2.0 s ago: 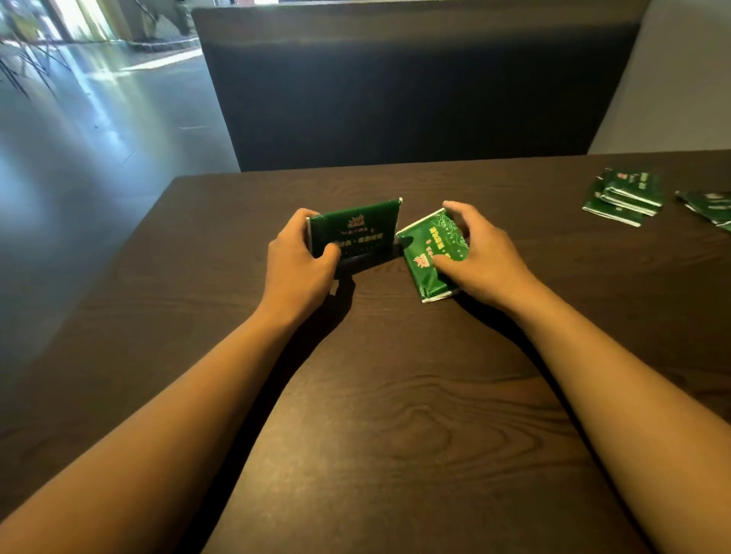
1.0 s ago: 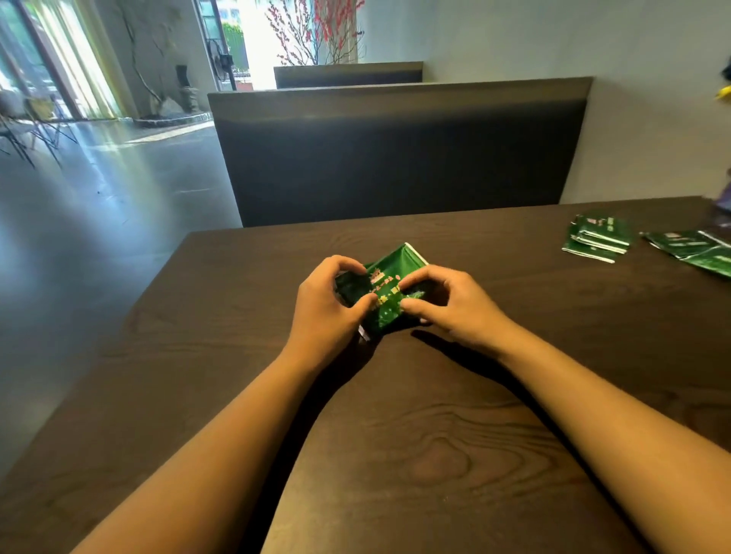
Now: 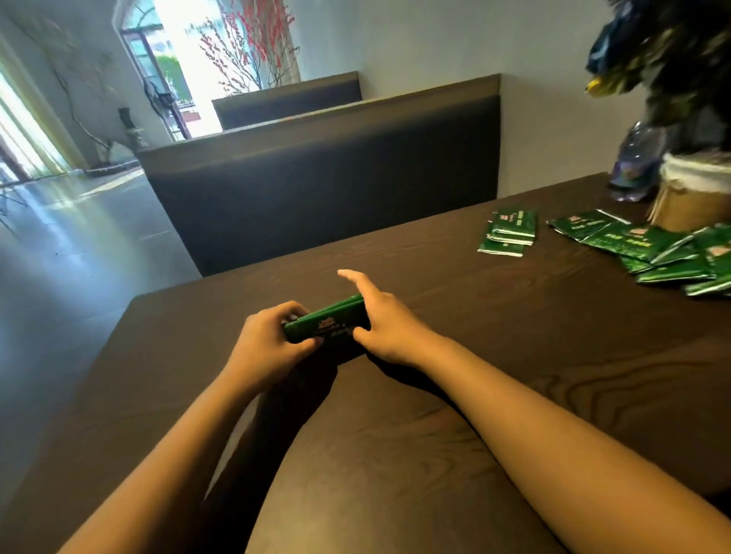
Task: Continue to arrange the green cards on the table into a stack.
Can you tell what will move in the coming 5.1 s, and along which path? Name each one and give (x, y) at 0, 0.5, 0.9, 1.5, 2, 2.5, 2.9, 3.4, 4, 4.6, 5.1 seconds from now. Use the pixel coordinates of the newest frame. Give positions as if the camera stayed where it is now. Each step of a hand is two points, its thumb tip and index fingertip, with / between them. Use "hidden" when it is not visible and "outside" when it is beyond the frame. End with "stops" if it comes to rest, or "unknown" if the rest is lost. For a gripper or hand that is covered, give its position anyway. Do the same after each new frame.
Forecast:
stack of green packets: (328, 323) (444, 282) (518, 224) (562, 215) (539, 226) (364, 260) (371, 255) (342, 268) (213, 342) (212, 360) (201, 360)
loose pile of green packets: (674, 256) (674, 256) (674, 256) (658, 266) (601, 271) (416, 302) (407, 304) (407, 304) (346, 335) (367, 326) (367, 326)
green packet: (587, 224) (587, 224) (587, 224) (587, 224) (587, 224) (587, 224) (587, 224) (479, 247) (419, 286) stops
green packet: hidden hidden hidden hidden hidden hidden hidden hidden (280, 356) (289, 330) (290, 313)
green packet: (501, 247) (501, 247) (501, 247) (501, 247) (419, 280) (323, 319) (292, 308) stops
green packet: (514, 224) (514, 224) (514, 224) (514, 224) hidden hidden hidden hidden (329, 284) (344, 278) (344, 278)
left hand: (318, 340)/(316, 321) (461, 300)/(456, 278) (511, 248)/(512, 242) (550, 231)/(551, 232) (526, 246)/(535, 245) (352, 287)/(356, 284) (366, 277)/(370, 274) (337, 294)/(342, 288) (214, 364)/(209, 336) (210, 379)/(193, 339) (185, 366)/(173, 349)
right hand: (357, 328)/(338, 268) (476, 280)/(449, 214) (636, 233)/(660, 214) (619, 249)/(645, 227) (559, 263)/(574, 237) (377, 302)/(398, 264) (520, 235)/(547, 219) (457, 259)/(463, 250) (281, 315)/(314, 297) (293, 353)/(304, 300) (312, 310)/(309, 305)

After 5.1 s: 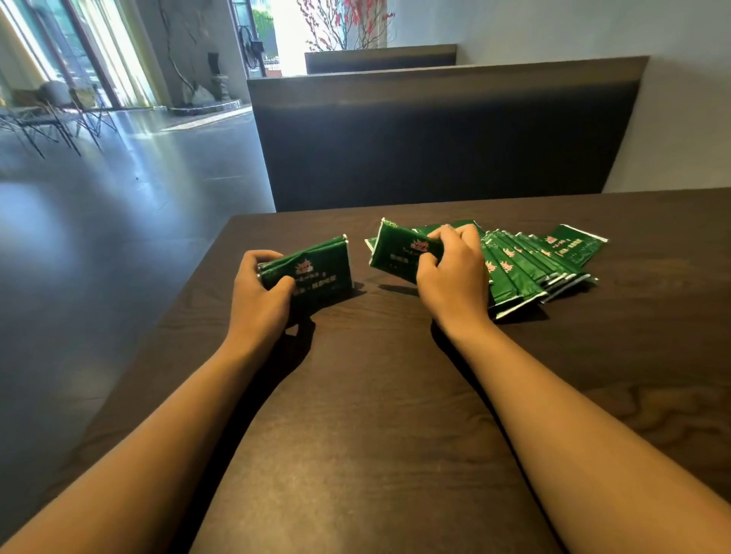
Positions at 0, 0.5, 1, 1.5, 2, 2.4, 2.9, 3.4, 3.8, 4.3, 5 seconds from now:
stack of green packets: (308, 278) (340, 288) (353, 282) (355, 286) (358, 285) (349, 283) (335, 276) (354, 286) (357, 282) (356, 283) (349, 278)
green packet: (407, 251) (372, 274) hidden hidden hidden hidden hidden hidden hidden hidden hidden
green packet: hidden (459, 259) (459, 259) (459, 259) (435, 267) (422, 262) (418, 238) (360, 297) hidden hidden hidden
green packet: hidden hidden hidden hidden hidden hidden hidden (474, 291) (474, 291) (469, 287) (436, 288)
left hand: (293, 280)/(286, 259) (321, 266)/(330, 263) (349, 290)/(337, 251) (351, 296)/(330, 250) (350, 293)/(333, 255) (338, 292)/(324, 254) (321, 283)/(306, 251) (338, 265)/(335, 258) (358, 294)/(341, 255) (349, 290)/(333, 256) (342, 290)/(323, 255)
right hand: (430, 254)/(427, 248) (398, 265)/(393, 252) (369, 283)/(369, 235) (397, 257)/(402, 226) (426, 281)/(435, 247) (415, 287)/(428, 228) (441, 252)/(436, 237) (371, 302)/(368, 246) (372, 296)/(368, 243) (429, 274)/(445, 254) (410, 294)/(432, 237)

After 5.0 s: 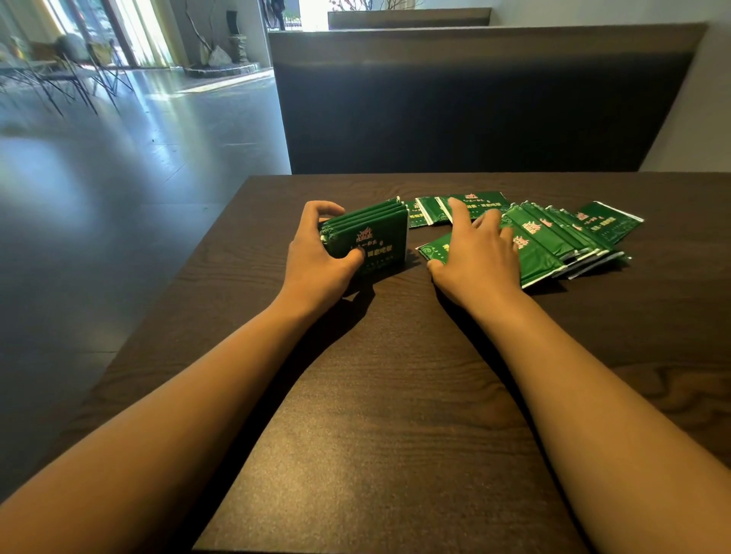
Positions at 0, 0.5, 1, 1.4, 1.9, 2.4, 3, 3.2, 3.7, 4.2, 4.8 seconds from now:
green packet: (457, 254) (451, 246) (414, 223) (388, 249) hidden hidden hidden hidden hidden hidden hidden
green packet: hidden hidden hidden (512, 253) (512, 253) (507, 251) (459, 252) (453, 255) (446, 242) (445, 210) (385, 249)
left hand: (358, 252)/(340, 213) (357, 252)/(337, 212) (358, 251)/(339, 211) (358, 221)/(346, 208) (381, 258)/(352, 210) (371, 257)/(343, 211) (373, 258)/(343, 209) (370, 256)/(342, 210) (366, 255)/(337, 210) (361, 252)/(334, 210) (385, 246)/(348, 206)
right hand: (428, 261)/(455, 202) (417, 254)/(460, 183) (430, 221)/(420, 207) (383, 264)/(388, 213) (396, 259)/(401, 187) (438, 239)/(462, 208) (434, 262)/(451, 223) (417, 265)/(451, 213) (415, 261)/(456, 189) (467, 211)/(462, 202) (404, 242)/(395, 214)

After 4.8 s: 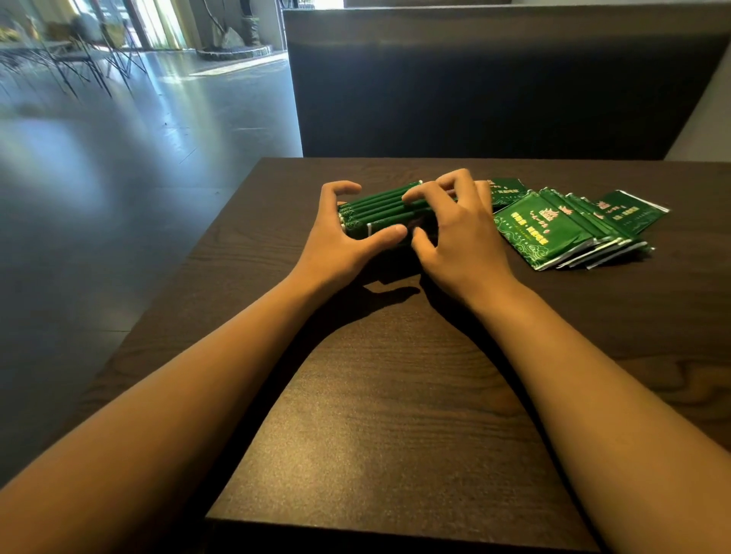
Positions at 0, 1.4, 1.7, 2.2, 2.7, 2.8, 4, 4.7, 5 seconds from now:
stack of green packets: (383, 217) (381, 223) (381, 224) (380, 221) (382, 221) (381, 219) (389, 213) (394, 226) (395, 223)
green packet: (541, 232) (532, 229) (487, 229) (472, 236) (473, 232) (472, 232) (409, 235) hidden hidden
left hand: (398, 229)/(362, 188) (380, 239)/(351, 193) (381, 239)/(352, 193) (385, 240)/(349, 187) (380, 240)/(349, 186) (379, 240)/(348, 187) (395, 219)/(359, 184) (400, 257)/(370, 188) (394, 254)/(370, 193)
right hand: (418, 227)/(410, 198) (456, 245)/(482, 210) (443, 245)/(460, 214) (441, 249)/(479, 195) (435, 250)/(494, 171) (449, 241)/(498, 167) (398, 236)/(427, 167) (414, 243)/(428, 169) (431, 225)/(431, 171)

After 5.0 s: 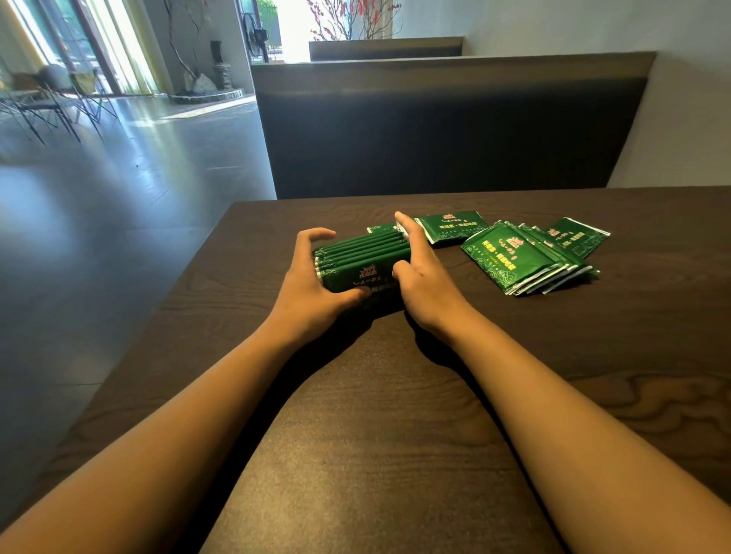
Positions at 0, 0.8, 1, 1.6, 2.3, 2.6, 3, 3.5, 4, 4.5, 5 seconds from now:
stack of green packets: (363, 263) (361, 266) (361, 265) (360, 265) (353, 262) (354, 262) (358, 257) (363, 255) (332, 250) stops
green packet: (508, 255) (457, 259) (445, 263) (439, 262) (433, 231) (426, 232) (391, 261) hidden hidden hidden hidden
green packet: (403, 234) (403, 234) (403, 234) (403, 234) (403, 234) (403, 234) (403, 234) (403, 234) (403, 234) (391, 251) (395, 264)
left hand: (364, 292)/(337, 235) (361, 287)/(331, 236) (362, 288)/(331, 236) (361, 288)/(331, 235) (354, 284)/(325, 233) (355, 285)/(325, 233) (369, 301)/(337, 230) (370, 289)/(333, 229) (340, 276)/(302, 226) stops
right hand: (396, 263)/(393, 213) (411, 280)/(414, 251) (414, 279)/(422, 247) (406, 285)/(428, 229) (437, 244)/(453, 204) (449, 237)/(441, 234) (403, 271)/(399, 229) (390, 277)/(386, 218) (405, 270)/(424, 232) (407, 256)/(397, 239) (384, 263)/(407, 255)

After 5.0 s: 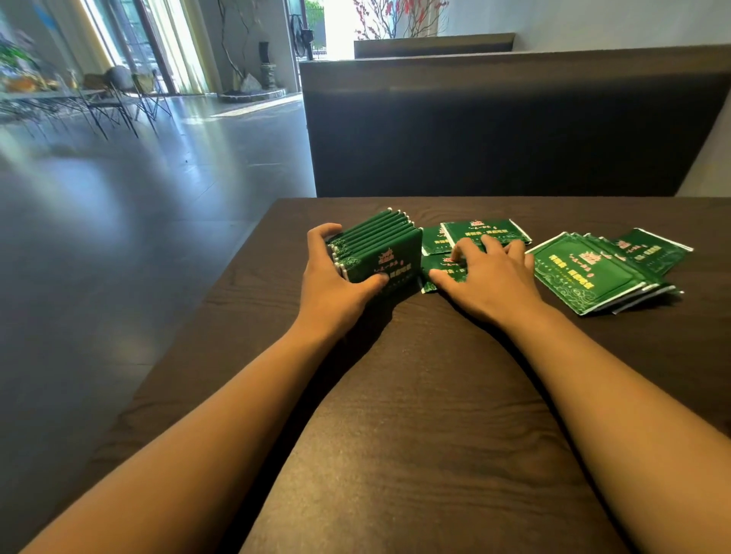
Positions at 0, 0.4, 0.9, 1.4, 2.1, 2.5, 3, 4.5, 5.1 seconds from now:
stack of green packets: (378, 252) (379, 253) (380, 252) (379, 249) (391, 260) (408, 275) (382, 255) stops
green packet: (448, 272) (453, 279) (457, 277) (442, 269) (403, 276) hidden hidden hidden hidden
green packet: (485, 234) (485, 234) (485, 234) (485, 234) (485, 234) (485, 234) (485, 234) (458, 245) (478, 239)
left hand: (381, 280)/(345, 227) (382, 279)/(346, 226) (401, 280)/(347, 222) (402, 279)/(346, 222) (387, 287)/(351, 224) (409, 301)/(371, 225) (387, 282)/(339, 218) (387, 283)/(343, 223) (387, 284)/(344, 224)
right hand: (431, 269)/(455, 261) (454, 266)/(450, 245) (458, 276)/(466, 259) (462, 253)/(459, 246) (437, 253)/(442, 201) (441, 256)/(436, 207) (469, 253)/(477, 214) (450, 267)/(466, 220) (509, 234)/(498, 234)

